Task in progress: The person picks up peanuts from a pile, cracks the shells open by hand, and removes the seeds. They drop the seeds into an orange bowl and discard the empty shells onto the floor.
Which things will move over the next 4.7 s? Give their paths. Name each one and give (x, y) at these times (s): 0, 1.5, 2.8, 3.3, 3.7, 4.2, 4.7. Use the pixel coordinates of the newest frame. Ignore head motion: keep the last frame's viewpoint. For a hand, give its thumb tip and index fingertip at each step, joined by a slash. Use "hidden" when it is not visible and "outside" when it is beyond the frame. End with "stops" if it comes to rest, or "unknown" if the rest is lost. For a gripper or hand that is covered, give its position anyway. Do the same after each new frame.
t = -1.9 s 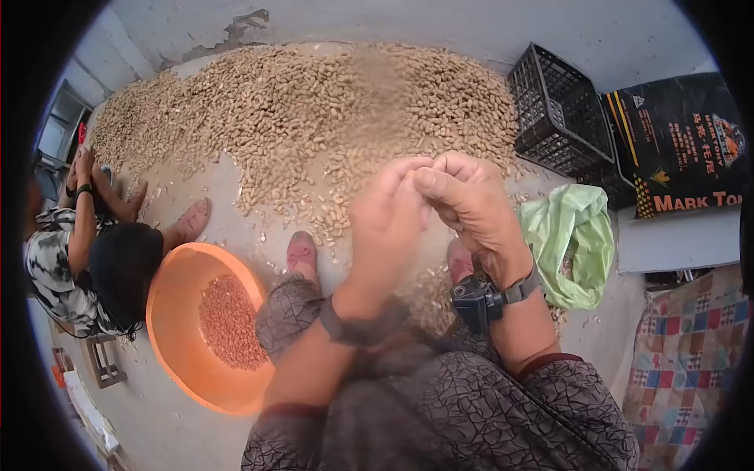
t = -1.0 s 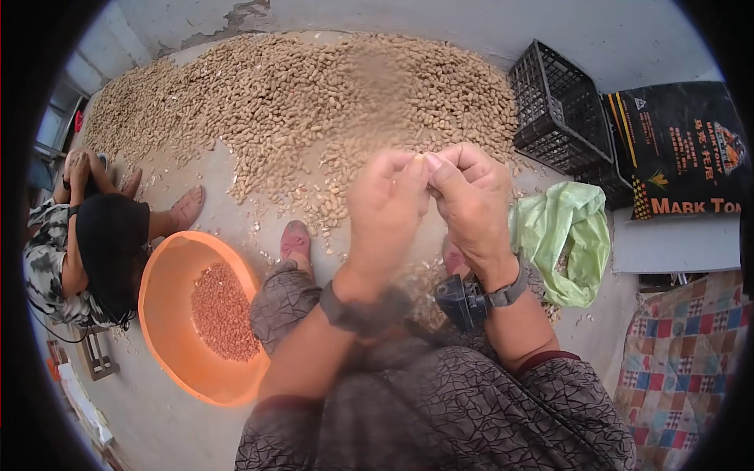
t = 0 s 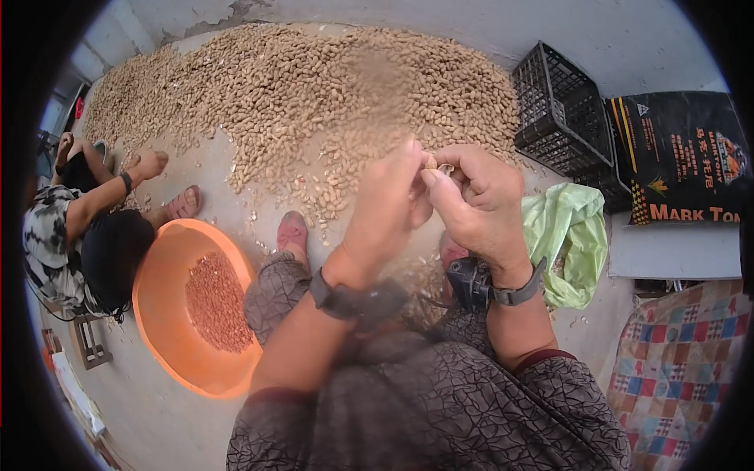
peanut pod: hidden (429, 153) hidden (429, 142) (422, 151) (409, 156) (421, 160)
left hand: (409, 143)/(434, 172) (411, 148)/(426, 150) (439, 192)/(466, 189) (422, 150)/(444, 141) (414, 155)/(433, 147) (397, 157)/(412, 151) (410, 150)/(429, 137)
right hand: (439, 172)/(434, 167) (434, 168)/(434, 149) (451, 168)/(424, 165) (435, 147)/(426, 154) (426, 155)/(428, 172) (422, 156)/(418, 172) (437, 155)/(424, 160)

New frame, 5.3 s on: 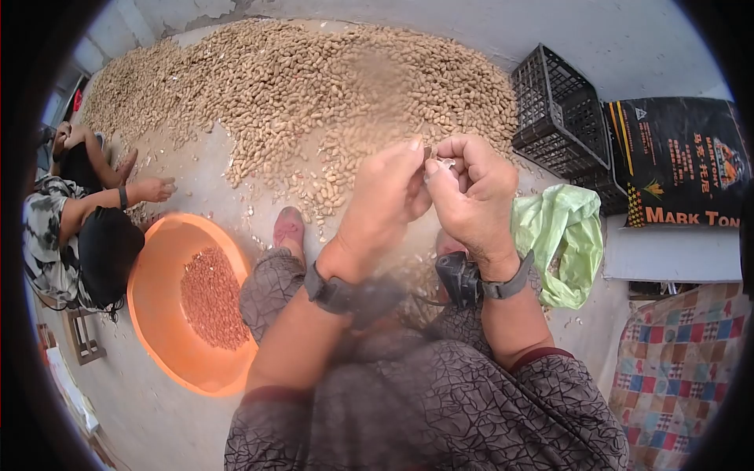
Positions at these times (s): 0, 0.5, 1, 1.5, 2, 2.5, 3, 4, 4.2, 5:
peanut pod: (434, 161) (448, 157) hidden hidden hidden hidden hidden hidden hidden hidden
left hand: (415, 140)/(426, 166) (396, 146)/(411, 154) (287, 131)/(318, 139) (153, 161)/(166, 154) (168, 257)/(169, 267) (325, 196)/(304, 189) (360, 240)/(362, 210) (357, 253)/(358, 215) (353, 259)/(357, 218) (357, 261)/(356, 217)
right hand: (439, 163)/(440, 159) (462, 157)/(459, 154) (409, 205)/(416, 213) (396, 216)/(400, 218) (395, 213)/(402, 212) (399, 213)/(406, 217) (394, 212)/(401, 209) (386, 199)/(386, 202) (368, 216)/(373, 218) (364, 211)/(372, 210)

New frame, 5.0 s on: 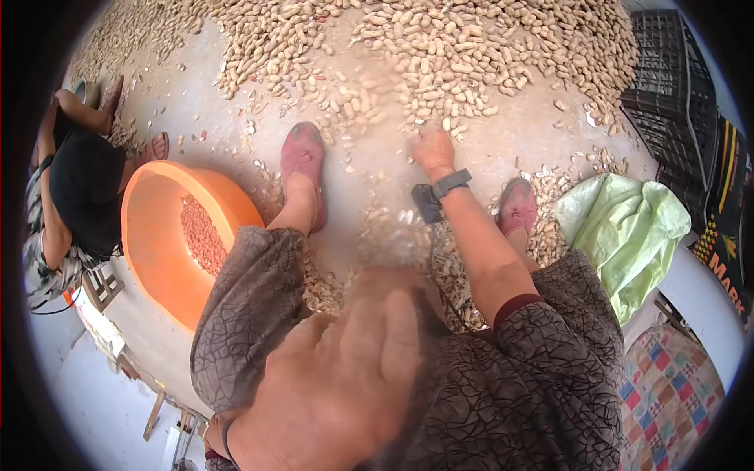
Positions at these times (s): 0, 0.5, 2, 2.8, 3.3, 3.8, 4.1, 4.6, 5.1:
handful of unshelled peanuts: (462, 148) (467, 145) (464, 129) outside outside hidden hidden hidden hidden
left hand: (393, 372)/(404, 300) (406, 361)/(411, 302) (380, 392)/(410, 349) outside unknown
right hand: (413, 135)/(425, 134) (467, 128)/(460, 139) (456, 104)/(451, 106) unknown

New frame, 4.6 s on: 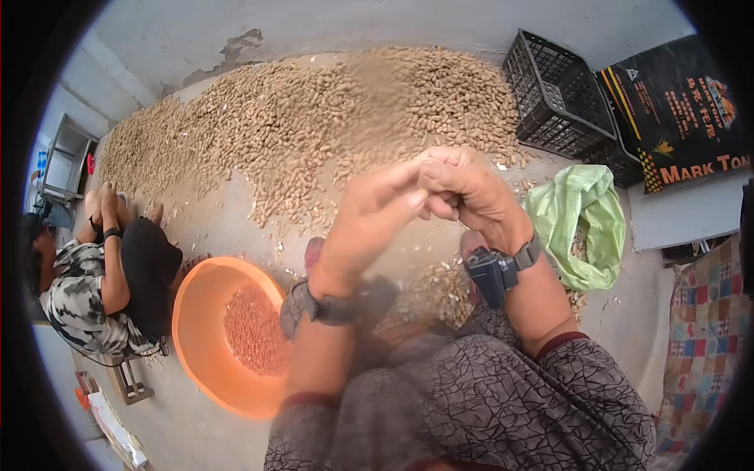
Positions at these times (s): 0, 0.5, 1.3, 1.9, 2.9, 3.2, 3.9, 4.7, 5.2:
handful of unshelled peanuts: hidden hidden (449, 177) (437, 177) (459, 169) (476, 163) (465, 178) (525, 191) (555, 198)
peanut pod: hidden hidden (428, 172) (402, 175) (416, 159) (426, 161) (424, 166) hidden hidden
left hand: (424, 192)/(446, 167) (435, 200)/(449, 169) (425, 194)/(445, 162) (403, 176)/(422, 166) (408, 163)/(424, 148) (409, 164)/(424, 154) (418, 172)/(416, 158) (402, 165)/(410, 162) (441, 191)/(446, 196)
right hand: (426, 170)/(410, 183) (420, 175)/(411, 190) (420, 187)/(408, 192) (400, 190)/(402, 197) (419, 163)/(410, 159) (436, 153)/(429, 147) (436, 169)/(423, 163) (454, 169)/(448, 171) (544, 164)/(530, 164)

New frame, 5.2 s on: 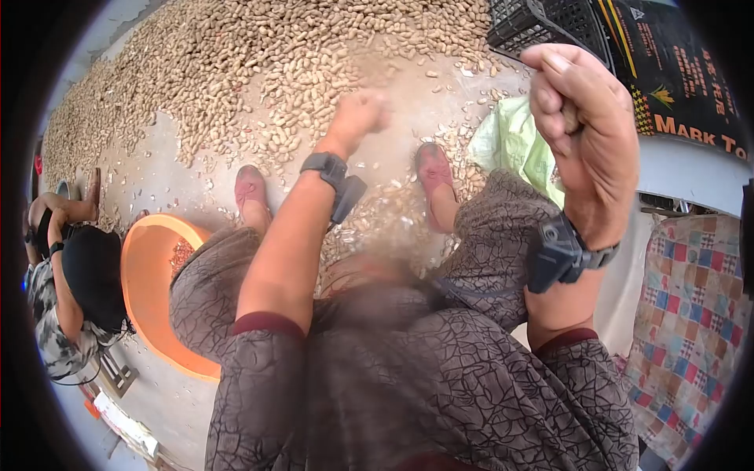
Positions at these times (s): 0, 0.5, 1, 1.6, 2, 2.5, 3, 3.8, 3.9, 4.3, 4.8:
handful of unshelled peanuts: (569, 118) hidden hidden hidden hidden hidden hidden (508, 61) (513, 68) (497, 16) (428, 19)
peanut pod: hidden hidden hidden hidden hidden hidden hidden hidden hidden outside (338, 38)
left hand: (383, 96)/(390, 102) (395, 164)/(391, 167) (386, 170)/(386, 170) (391, 173)/(384, 170) (392, 172)/(386, 172) (384, 168)/(386, 169) (389, 168)/(387, 166) (363, 77)/(367, 71) (363, 51)/(369, 45) (364, 4)/(392, 1) (317, 35)/(352, 54)
right hand: (555, 56)/(526, 53) (608, 76)/(566, 61) (563, 40)/(507, 39) (572, 31)/(510, 40) (545, 25)/(487, 47) (538, 5)/(476, 36) (536, 25)/(479, 61) (515, 11)/(456, 19) (500, 14)/(464, 9) outside (351, 34)/(369, 45)

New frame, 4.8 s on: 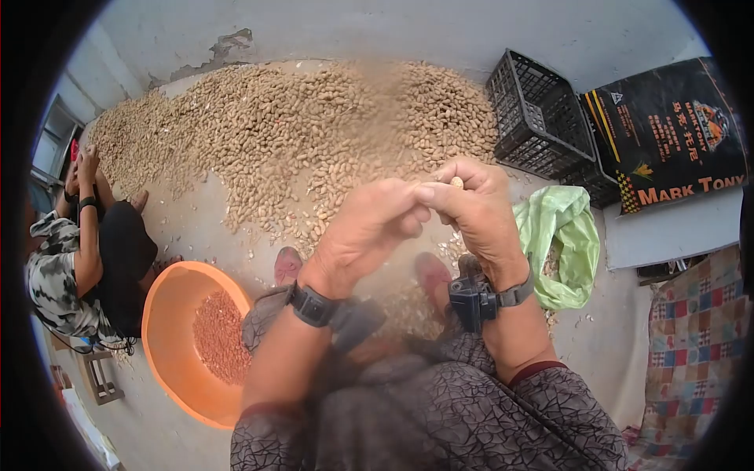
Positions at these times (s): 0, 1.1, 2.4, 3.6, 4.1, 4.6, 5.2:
handful of unshelled peanuts: (456, 184) (420, 205) (415, 203) (404, 209) (405, 208) (407, 219) (423, 199)
peanut pod: (417, 187) (398, 191) (395, 187) (381, 195) stops
left hand: (408, 184)/(420, 194) (389, 179)/(400, 212) (387, 175)/(399, 215) (382, 196)/(389, 221) (380, 188)/(393, 220) (391, 206)/(395, 222) (371, 174)/(393, 199)
right hand: (424, 188)/(430, 194) (403, 201)/(407, 207) (399, 202)/(407, 194) (385, 210)/(393, 204) (386, 210)/(393, 203) (390, 219)/(403, 219) (391, 198)/(383, 186)

